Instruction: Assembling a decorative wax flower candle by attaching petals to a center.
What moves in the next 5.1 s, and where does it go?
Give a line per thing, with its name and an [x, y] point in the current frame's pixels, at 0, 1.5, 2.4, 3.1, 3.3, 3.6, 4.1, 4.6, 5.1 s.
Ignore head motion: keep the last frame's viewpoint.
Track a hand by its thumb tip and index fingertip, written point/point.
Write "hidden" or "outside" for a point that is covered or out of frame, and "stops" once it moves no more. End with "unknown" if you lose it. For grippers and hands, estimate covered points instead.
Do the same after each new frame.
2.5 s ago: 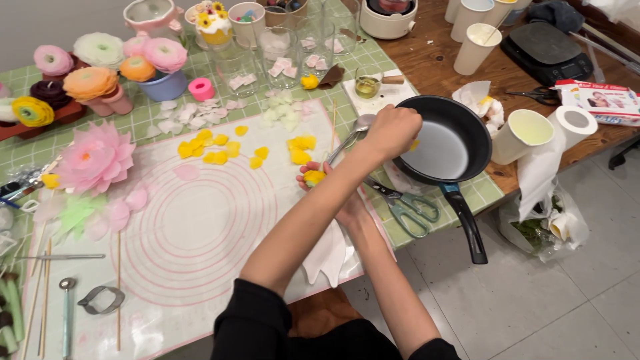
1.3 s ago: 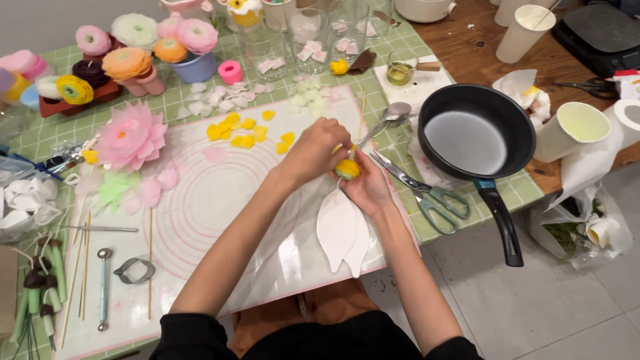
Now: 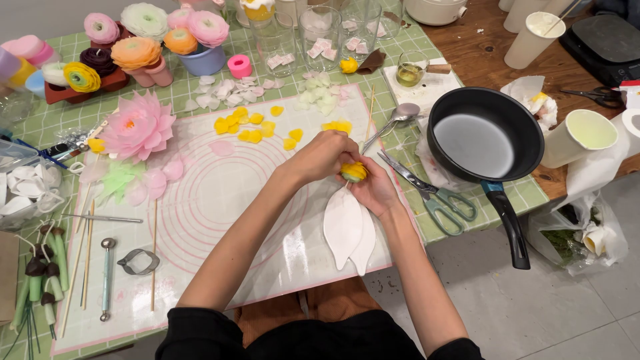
yellow wax flower candle with green center: [353, 172] [353, 171] [364, 162] [363, 163] [361, 164] [362, 164] [364, 159] [365, 155] [361, 151]
yellow wax petal: [277, 110] [277, 110] [277, 110] [277, 110] [277, 110] [277, 110] [277, 110] [277, 110] [280, 96]
left hand: [345, 163]/[353, 159] [353, 156]/[351, 156] [355, 141]/[357, 134] [367, 149]/[365, 144] [365, 152]/[366, 149] [370, 152]/[368, 148] [367, 133]/[367, 129] [264, 102]/[264, 99] [278, 99]/[276, 95]
right hand: [364, 154]/[348, 153] [365, 151]/[345, 145] [376, 149]/[358, 144] [373, 150]/[360, 140] [370, 150]/[357, 140] [369, 151]/[353, 142] [371, 149]/[355, 141] [380, 141]/[360, 140] [368, 149]/[353, 138]

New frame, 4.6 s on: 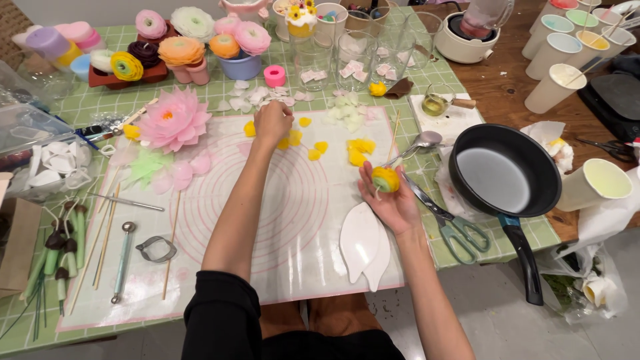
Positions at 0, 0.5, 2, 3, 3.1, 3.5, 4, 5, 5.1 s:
yellow wax flower candle with green center: [385, 180] [381, 176] [373, 186] [377, 190] stops
yellow wax petal: [305, 121] [308, 113] hidden [400, 175] hidden hidden hidden hidden hidden
left hand: [290, 117]/[290, 115] [303, 117]/[302, 113] [471, 165]/[477, 165] [377, 175]/[376, 173] [378, 177]/[375, 176] [376, 182]/[376, 182] [371, 179]/[380, 177] [377, 175]/[383, 176] [377, 178]/[382, 177]
right hand: [401, 168]/[382, 166] [388, 175]/[374, 163] [385, 173]/[373, 170] [393, 172]/[381, 173] [393, 172]/[379, 172] [389, 173]/[374, 170] [385, 179]/[373, 175] stops

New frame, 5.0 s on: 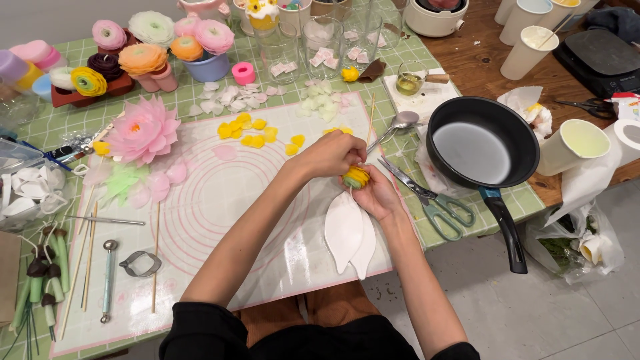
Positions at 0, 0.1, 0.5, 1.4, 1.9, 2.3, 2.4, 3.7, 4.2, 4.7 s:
left hand: [353, 160]/[359, 160] [353, 163]/[359, 161] [352, 165]/[356, 161] [352, 163]/[355, 161] [331, 139]/[330, 140] [349, 166]/[354, 159] [349, 166]/[353, 159] [353, 164]/[361, 166] [362, 168]/[364, 168] [381, 141]/[370, 140]

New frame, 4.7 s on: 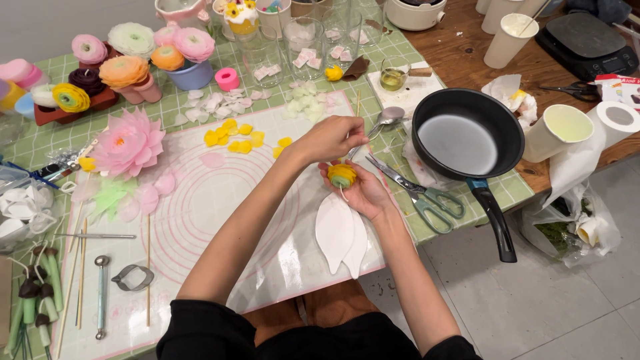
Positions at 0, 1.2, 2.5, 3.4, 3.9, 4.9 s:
yellow wax flower candle with green center: [342, 176] [359, 160] [358, 165] [348, 172] [339, 179] hidden
yellow wax petal: hidden hidden hidden [265, 125] [404, 116] [448, 110]
left hand: [365, 140]/[355, 139] [351, 158]/[351, 136] [210, 129]/[209, 124] [263, 127]/[262, 119] [401, 115]/[398, 111] [440, 103]/[443, 102]
right hand: [351, 160]/[334, 159] [374, 151]/[362, 143] [368, 156]/[359, 152] [362, 151]/[339, 157] [351, 161]/[335, 160] [357, 159]/[342, 159]

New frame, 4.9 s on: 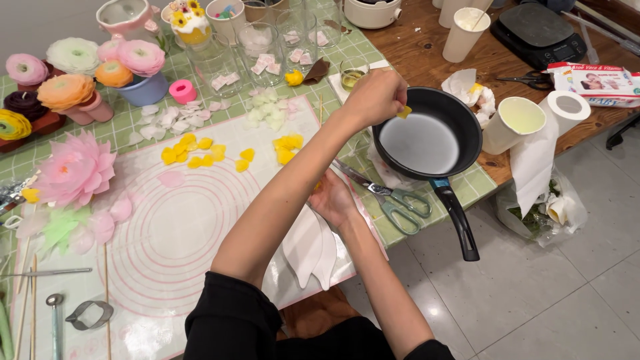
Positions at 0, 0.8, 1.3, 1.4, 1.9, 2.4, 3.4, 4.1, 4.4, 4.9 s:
yellow wax flower candle with green center: hidden hidden [303, 177] [304, 176] [311, 183] [311, 186] [308, 189] [307, 188] [311, 186] [312, 185]
yellow wax petal: [404, 112] [405, 121] [375, 125] [369, 126] [333, 131] [308, 176] hidden hidden hidden hidden
left hand: [395, 105]/[399, 104] [394, 114]/[400, 115] [395, 137]/[401, 134] [396, 136]/[402, 134] [327, 128]/[329, 125] [297, 180]/[300, 175] [293, 182]/[298, 181] [300, 176]/[302, 171] [301, 170]/[306, 169] [305, 165]/[306, 163]
right hand: [321, 166]/[307, 167] [310, 174]/[300, 170] [317, 162]/[297, 167] [318, 162]/[299, 167] [328, 159]/[300, 166] [322, 161]/[304, 166] [319, 163]/[301, 172] [315, 169]/[301, 172] stops

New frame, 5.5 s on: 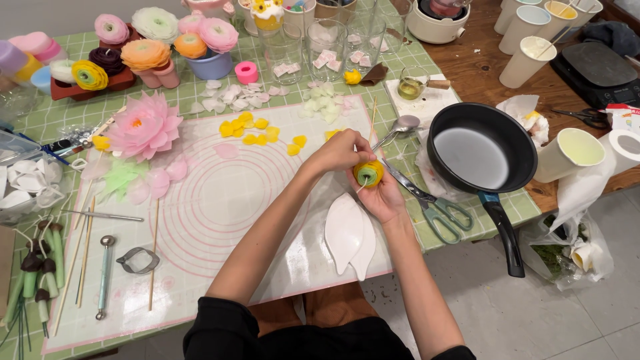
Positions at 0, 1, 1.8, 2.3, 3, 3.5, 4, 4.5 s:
yellow wax flower candle with green center: [368, 174] [370, 163] [374, 166] [369, 168] [363, 173] [353, 165] [356, 174] [355, 171]
yellow wax petal: [261, 140] [261, 140] [261, 140] [261, 140] [263, 115] [466, 130] [462, 140] [459, 148]
left hand: [372, 159]/[370, 156] [372, 152]/[364, 153] [242, 100]/[242, 100] [258, 140]/[260, 130] [264, 116]/[265, 107] [455, 129]/[458, 125] [455, 144]/[458, 142] [452, 142]/[457, 141]
right hand: [378, 159]/[363, 145] [377, 159]/[363, 153] [386, 156]/[366, 153] [384, 155]/[366, 154] [372, 161]/[356, 157] [374, 159]/[354, 156] stops

